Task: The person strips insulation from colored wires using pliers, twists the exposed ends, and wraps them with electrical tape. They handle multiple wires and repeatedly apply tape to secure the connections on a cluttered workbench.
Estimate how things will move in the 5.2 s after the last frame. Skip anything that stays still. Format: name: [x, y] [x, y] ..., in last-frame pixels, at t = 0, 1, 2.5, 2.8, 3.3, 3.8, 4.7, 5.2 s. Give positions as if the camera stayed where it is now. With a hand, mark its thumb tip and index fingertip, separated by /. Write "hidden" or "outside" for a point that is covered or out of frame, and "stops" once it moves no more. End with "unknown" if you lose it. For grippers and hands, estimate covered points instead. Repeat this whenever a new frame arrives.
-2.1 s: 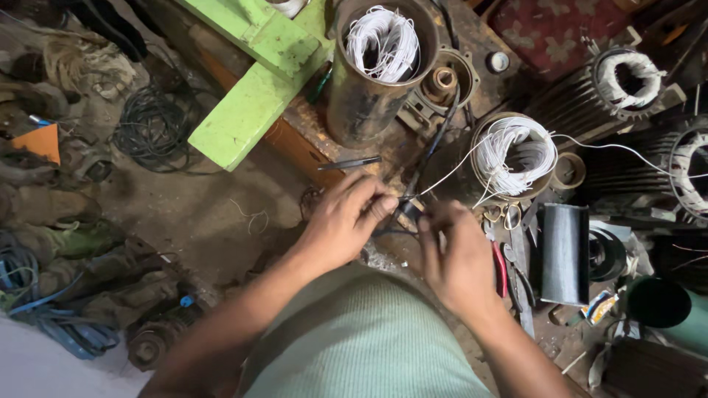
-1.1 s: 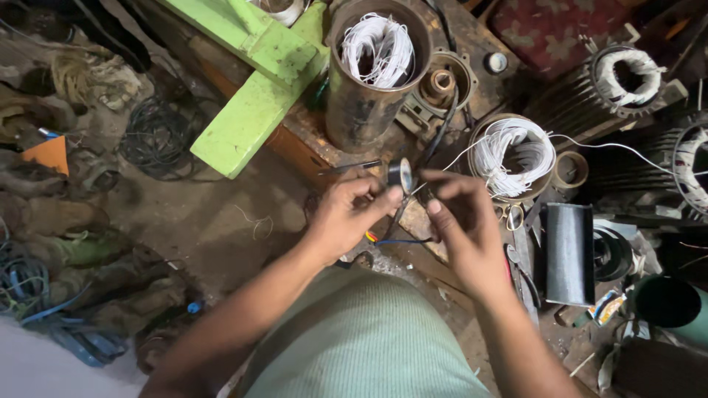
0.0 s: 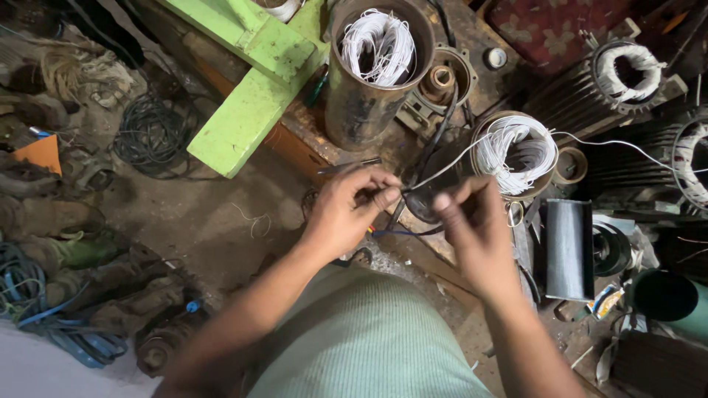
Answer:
black electrical tape roll: [421, 206] hidden [496, 211] stops
black cable with colored wire ends: [416, 177] [429, 166] [437, 215] [394, 230] [367, 207] [368, 200] [364, 216] [364, 216]
left hand: [392, 193]/[385, 188] [428, 213]/[415, 207] [465, 185]/[477, 179] [469, 176]/[488, 183] [433, 168]/[434, 177] [434, 146]/[437, 165] [437, 157]/[467, 168] [398, 179]/[405, 172]
right hand: [436, 200]/[452, 195] [429, 233]/[428, 219] [404, 254]/[407, 210] [397, 247]/[401, 233] [374, 246]/[379, 227] [366, 244]/[386, 235] [556, 349]/[575, 347] outside

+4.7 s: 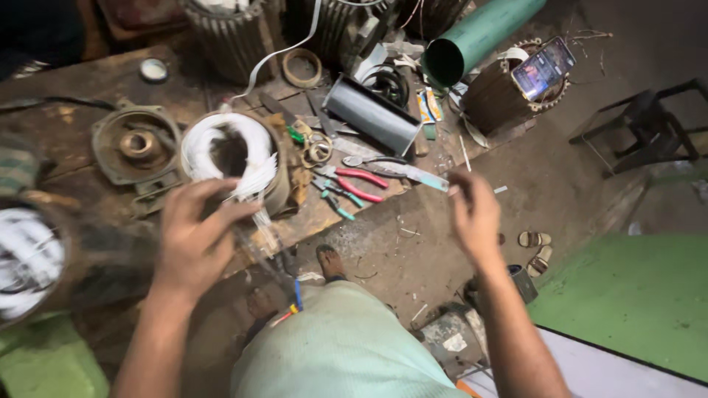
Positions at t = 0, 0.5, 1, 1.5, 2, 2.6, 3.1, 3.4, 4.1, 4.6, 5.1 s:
black cable with colored wire ends: [263, 265] [263, 265] [263, 265] [263, 265] [263, 265] [277, 258] [289, 250] [290, 249] [300, 251] stops
left hand: [227, 222]/[251, 205] [243, 243]/[238, 235] [268, 230]/[261, 216] [279, 226]/[270, 211] [249, 294]/[240, 286] [293, 315]/[286, 308] [286, 310]/[266, 304] [312, 280]/[306, 278] [365, 277]/[338, 271] [355, 274]/[339, 279] [366, 273]/[346, 280]
right hand: [453, 187]/[458, 171] [566, 98]/[586, 57] [566, 94]/[579, 58] [567, 99]/[597, 54] [459, 156]/[462, 128] [394, 182]/[385, 162] [339, 279]/[323, 271] [332, 275]/[306, 255] [364, 253]/[364, 246] [386, 262]/[367, 268] [394, 258]/[388, 249]

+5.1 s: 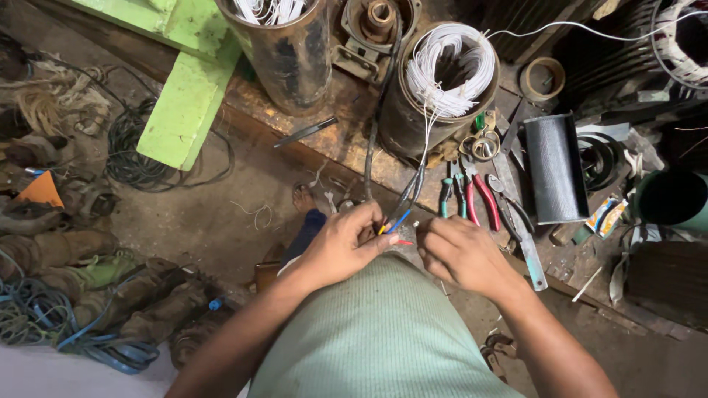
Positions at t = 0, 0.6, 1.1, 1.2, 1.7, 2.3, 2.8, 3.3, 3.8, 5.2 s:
black cable with colored wire ends: [368, 186] [367, 175] [366, 164] [364, 158] [319, 172] stops
long white lead wire: [581, 27] [581, 27] [598, 55] [601, 77] [510, 114] [518, 220] [469, 213] [474, 209] [454, 82] [475, 147]
left hand: [394, 238]/[376, 225] [399, 235]/[394, 227] [372, 208]/[367, 192] [367, 184]/[360, 168] [463, 64]/[483, 28] [459, 35]/[464, 37] [445, 23]/[453, 17] [445, 30]/[445, 13] [451, 44]/[458, 26] [449, 88]/[466, 68]
right hand: [424, 257]/[430, 245] [454, 218]/[463, 201] [705, 47]/[706, 54] [697, 102]/outside [557, 197]/[554, 169] [585, 336]/[588, 301] [433, 282]/[463, 284] unknown

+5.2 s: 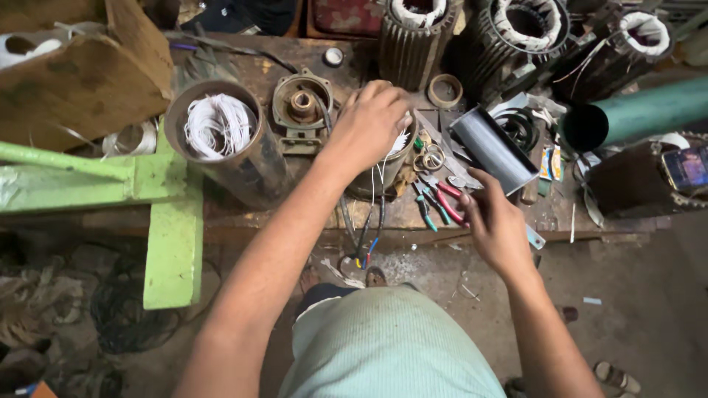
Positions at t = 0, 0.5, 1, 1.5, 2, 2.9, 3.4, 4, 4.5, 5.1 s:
long white lead wire: [445, 155] [381, 209] [341, 233] [340, 241] [334, 185] [421, 217] [446, 207] [443, 155] [446, 164] [492, 184]
flat metal knife: [445, 130] [445, 130] [445, 130] [445, 130] [445, 130] [447, 127] [450, 126] [444, 197] [425, 183] [526, 208]
left hand: [408, 124]/[411, 105] [360, 187]/[380, 186] [335, 195]/[349, 191] [332, 200]/[346, 203] [343, 243]/[346, 242] [393, 193]/[390, 181] [415, 199]/[406, 193] [409, 173]/[402, 168] [413, 173]/[404, 172] [452, 197]/[432, 208]
right hand: [463, 197]/[476, 170] [385, 233]/[386, 216] [341, 262]/[340, 253] [334, 264]/[336, 267] [364, 259]/[365, 265] [450, 126]/[463, 127] [456, 122]/[463, 122] [462, 205]/[449, 189] [434, 182]/[411, 165] [567, 190]/[551, 178]

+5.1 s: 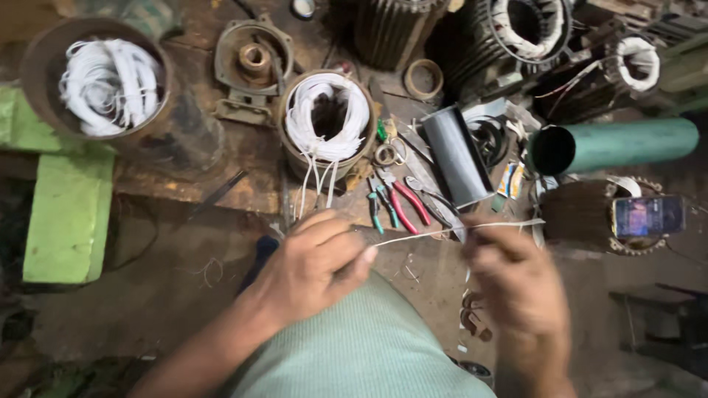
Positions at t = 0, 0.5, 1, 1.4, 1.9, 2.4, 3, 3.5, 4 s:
long white lead wire: [420, 235] [406, 230] [398, 233] [402, 255] [411, 228] [400, 224] [390, 250] [401, 237] [419, 259]
flat metal knife: [465, 234] [378, 222] [365, 219] [350, 242] [544, 196] [358, 241] [426, 254] [383, 243] [432, 243]
left hand: [368, 253]/[344, 260] [351, 248]/[328, 250] [344, 257]/[324, 254] [343, 269]/[331, 260] [317, 245]/[286, 248] [333, 256]/[316, 248] [345, 269]/[326, 261] [352, 258]/[326, 258] [366, 271]/[339, 267]
right hand: [497, 254]/[488, 231] [382, 253]/[377, 209] [357, 256]/[358, 213] [354, 261]/[342, 222] [520, 210]/[503, 200] [371, 276]/[355, 235] [442, 275]/[434, 245] [389, 262]/[381, 224] [430, 268]/[413, 233]

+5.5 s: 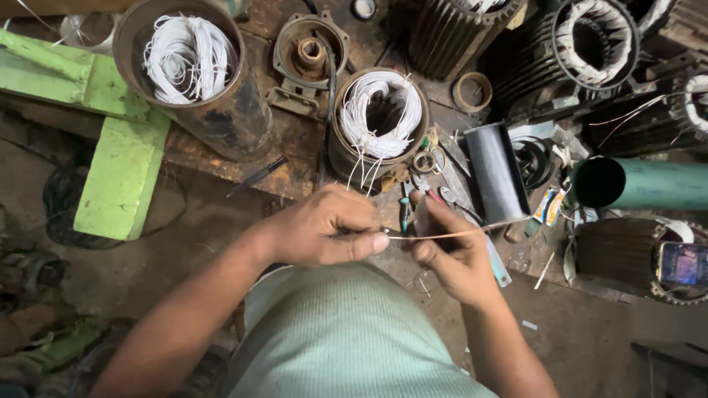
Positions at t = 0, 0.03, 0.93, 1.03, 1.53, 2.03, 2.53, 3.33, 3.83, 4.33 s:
long white lead wire: [440, 235] [441, 237] [439, 219] [438, 217] [436, 228] [438, 219] [438, 254] [417, 248] [438, 234] [381, 199]
flat metal knife: [421, 222] [419, 224] [419, 256] [411, 246] [402, 228] [443, 230] [490, 238] [439, 246] [415, 230] hidden
left hand: [383, 246]/[345, 237] [383, 246]/[347, 239] [375, 246]/[346, 242] [377, 246]/[350, 241] [372, 229]/[359, 228] [372, 238]/[362, 237] [380, 254]/[349, 254] [379, 256]/[343, 253] [381, 253]/[354, 250] [361, 222]/[328, 228]
right hand: [417, 249]/[420, 207] [412, 251]/[416, 208] [418, 289]/[409, 243] [415, 276]/[402, 229] [417, 258]/[404, 233] [455, 242]/[455, 219] [505, 252]/[481, 229] [446, 270]/[432, 245] [406, 251]/[409, 203] [562, 258]/[547, 228]

